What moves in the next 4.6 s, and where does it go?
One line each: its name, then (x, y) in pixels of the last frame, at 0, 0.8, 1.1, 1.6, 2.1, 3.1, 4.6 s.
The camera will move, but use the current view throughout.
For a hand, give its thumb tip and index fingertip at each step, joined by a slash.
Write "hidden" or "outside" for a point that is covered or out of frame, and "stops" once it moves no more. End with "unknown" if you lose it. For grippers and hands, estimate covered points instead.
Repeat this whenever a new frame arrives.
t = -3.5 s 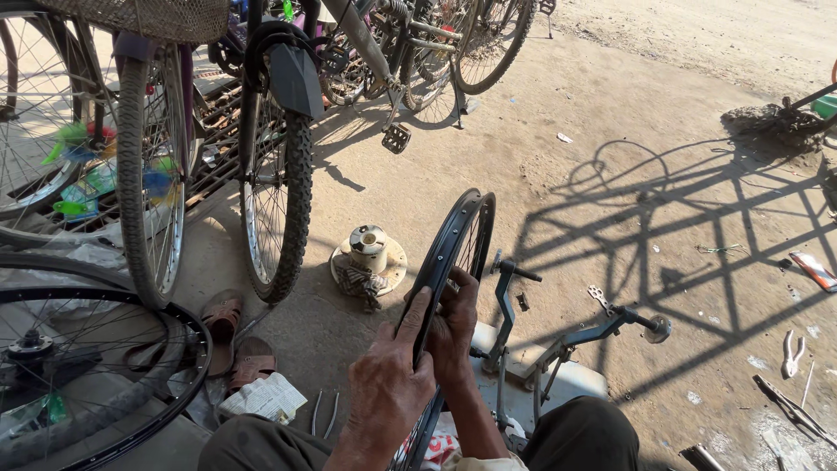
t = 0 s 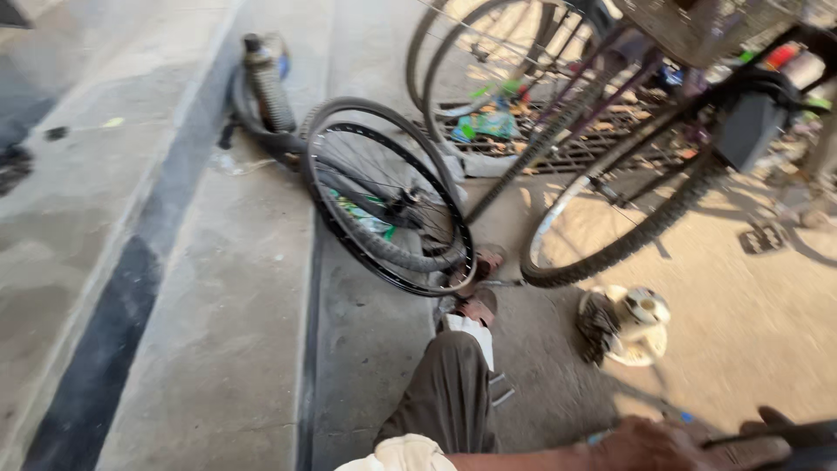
black spoked bicycle wheel without tire: (772, 445) outside outside outside outside outside outside
small metal spoke wrench: hidden hidden hidden (785, 457) (702, 451) (720, 459) hidden
left hand: (698, 464)/(766, 399) outside/(747, 441) outside/(731, 445) outside/(747, 422) (667, 467)/(722, 422) outside/(726, 422) outside/(783, 428)

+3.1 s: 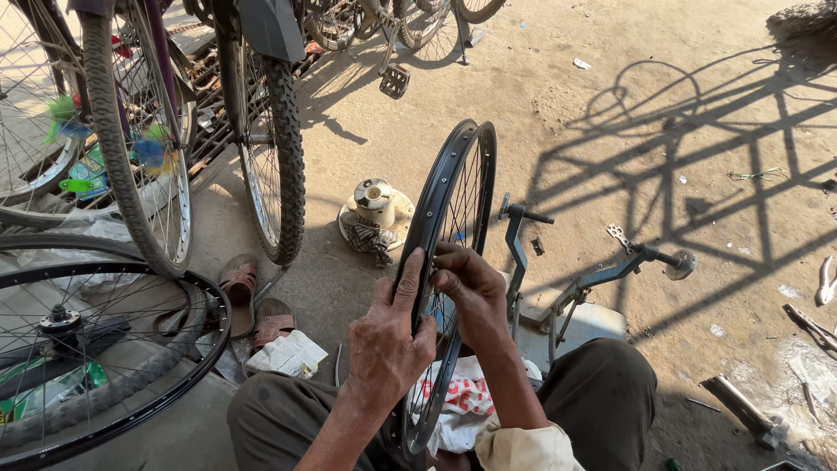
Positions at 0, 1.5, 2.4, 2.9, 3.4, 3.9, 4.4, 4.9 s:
small metal spoke wrench: (433, 270) hidden (433, 252) (434, 249) (434, 247) (435, 245) (436, 262) (426, 245)
left hand: (421, 314)/(409, 249) (449, 283)/(437, 217) (420, 299)/(408, 233) (412, 304)/(406, 242) (418, 306)/(408, 241) (413, 326)/(397, 260) (413, 323)/(406, 248) (401, 315)/(396, 234)
right hand: (436, 279)/(434, 256) (450, 257)/(451, 249) (434, 255)/(432, 244) (431, 271)/(429, 265) (418, 265)/(418, 238) (422, 254)/(439, 222) (440, 279)/(439, 255) (437, 248)/(425, 232)

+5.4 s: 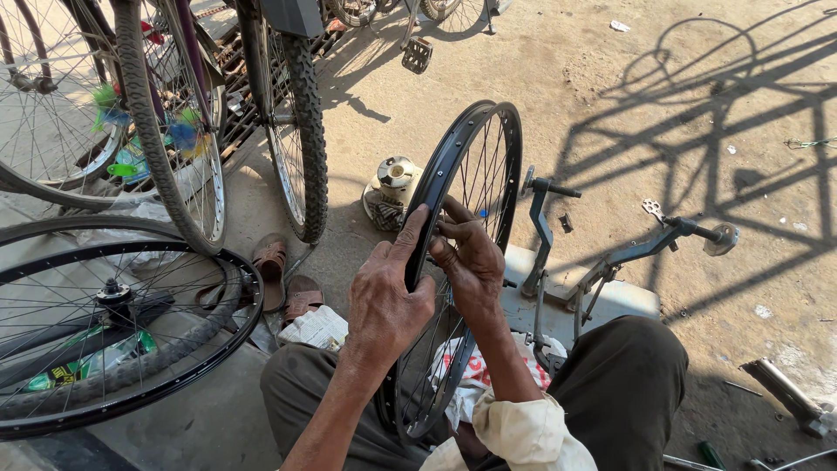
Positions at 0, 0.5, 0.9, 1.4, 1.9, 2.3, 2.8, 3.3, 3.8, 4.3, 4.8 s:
black spoked bicycle wheel without tire: (451, 268) (458, 272) (452, 268) (460, 268) (464, 264) (463, 262) (460, 260) (460, 264) (461, 268) (459, 267) (470, 258)
small metal spoke wrench: (438, 232) hidden hidden hidden (480, 201) (464, 213) (443, 228) hidden hidden hidden hidden
left hand: (420, 280)/(416, 204) (434, 274)/(430, 201) (421, 280)/(419, 205) (429, 299)/(415, 228) (431, 294)/(424, 223) (425, 289)/(420, 219) (419, 286)/(413, 219) (424, 288)/(417, 224) (427, 287)/(422, 221) (427, 279)/(422, 214) (444, 304)/(428, 234)
right hand: (439, 244)/(441, 232) (433, 213)/(430, 196) (439, 226)/(431, 195) (461, 194)/(449, 188) (474, 228)/(481, 218) (443, 251)/(447, 240) (449, 233)/(445, 223) (436, 251)/(439, 232) (437, 258)/(427, 224) (435, 239)/(437, 209) (454, 213)/(471, 203)

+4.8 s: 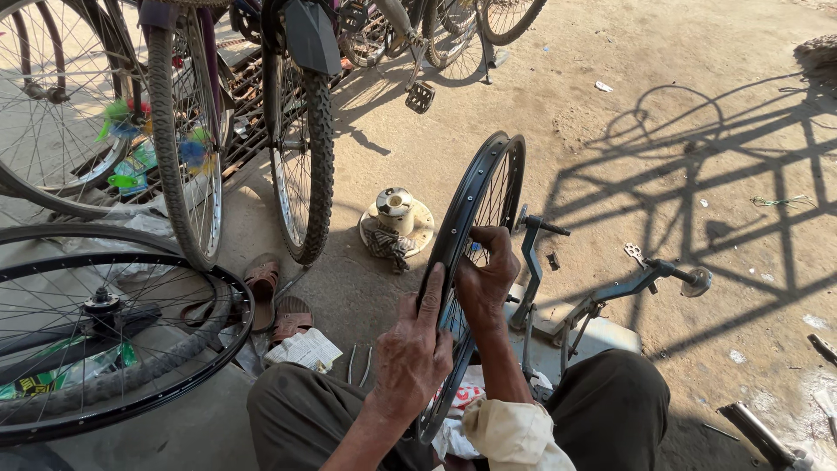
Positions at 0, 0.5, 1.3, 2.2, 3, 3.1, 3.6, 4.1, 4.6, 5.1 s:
black spoked bicycle wheel without tire: (468, 285) (455, 298) (451, 295) (458, 291) (466, 284) (467, 283) (471, 281) (467, 282) (467, 283) (459, 281)
small metal spoke wrench: hidden hidden (440, 255) hidden (452, 257) (453, 256) (459, 253) hidden hidden hidden
left hand: (441, 328)/(431, 259) (429, 312)/(433, 244) (416, 304)/(417, 237) (431, 303)/(421, 232) (427, 307)/(428, 241) (430, 309)/(430, 242) (435, 310)/(436, 243) (432, 307)/(431, 243) (430, 308)/(429, 244) (421, 297)/(418, 239)
right hand: (455, 243)/(471, 235) (468, 266)/(466, 258) (442, 261)/(434, 249) (448, 252)/(453, 251) (458, 261)/(453, 251) (463, 258)/(456, 249) (471, 256)/(463, 251) (447, 268)/(449, 239) (448, 265)/(442, 233) (425, 273)/(431, 262)

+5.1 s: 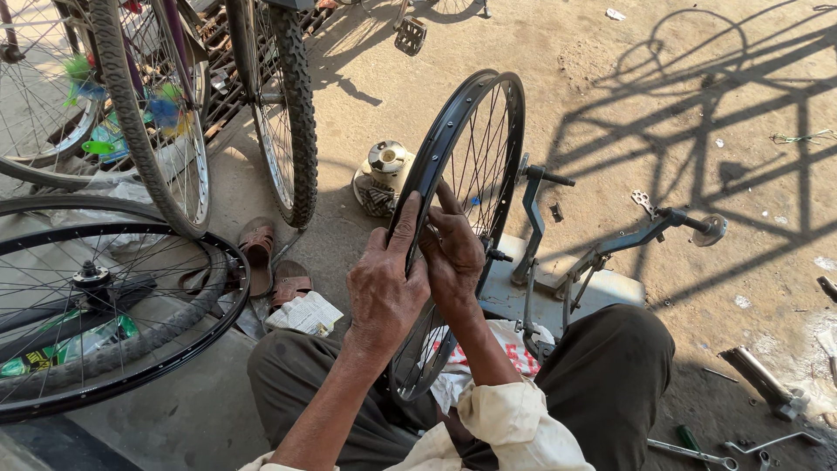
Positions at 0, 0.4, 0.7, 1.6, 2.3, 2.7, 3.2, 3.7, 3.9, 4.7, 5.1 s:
small metal spoke wrench: hidden hidden hidden hidden hidden hidden hidden hidden (448, 231) (462, 191) hidden
left hand: (415, 257)/(408, 195) (416, 286)/(405, 218) (429, 303)/(419, 233) (421, 263)/(422, 187) (418, 262)/(419, 190) (429, 258)/(426, 185) (430, 254)/(425, 185) (429, 247)/(428, 179) (437, 250)/(435, 181) (414, 273)/(411, 206) (426, 261)/(427, 191)
right hand: (418, 231)/(424, 219) (437, 220)/(443, 211) (455, 216)/(458, 206) (450, 217)/(451, 205) (440, 221)/(440, 212) (434, 199)/(445, 184) (434, 203)/(443, 178) (438, 213)/(444, 199) (449, 207)/(458, 176) (446, 205)/(467, 171) (440, 226)/(445, 196)

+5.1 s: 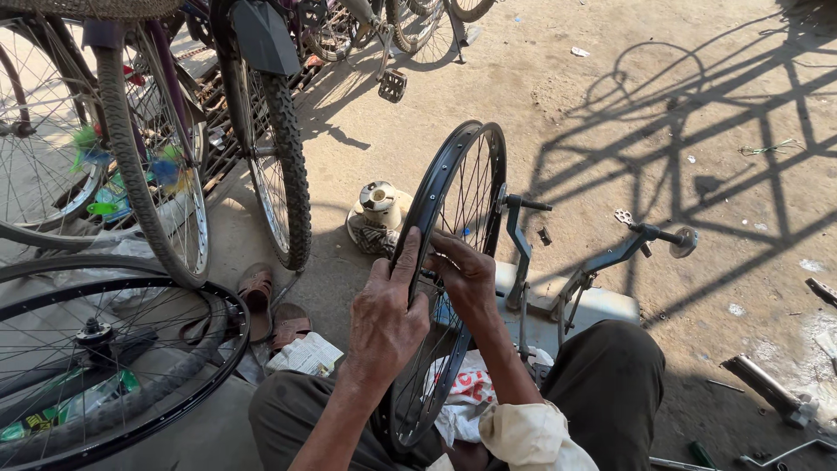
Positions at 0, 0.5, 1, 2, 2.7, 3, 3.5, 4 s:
black spoked bicycle wheel without tire: (442, 283) (445, 281) (443, 279) (443, 280) (449, 272) (448, 270) (455, 271) (442, 271)
small metal spoke wrench: hidden hidden hidden hidden (438, 265) (431, 262) (426, 258) (422, 254)
left hand: (414, 292)/(408, 228) (422, 296)/(412, 231) (420, 287)/(411, 224) (419, 281)/(412, 224) (424, 305)/(411, 245) (418, 305)/(406, 242) (428, 311)/(420, 251) (409, 308)/(397, 250)
right hand: (427, 259)/(429, 231) (441, 236)/(432, 225) (411, 239)/(412, 214) (423, 256)/(429, 244) (439, 280)/(448, 269) (435, 264)/(434, 247) (418, 263)/(418, 241) (406, 266)/(419, 245)

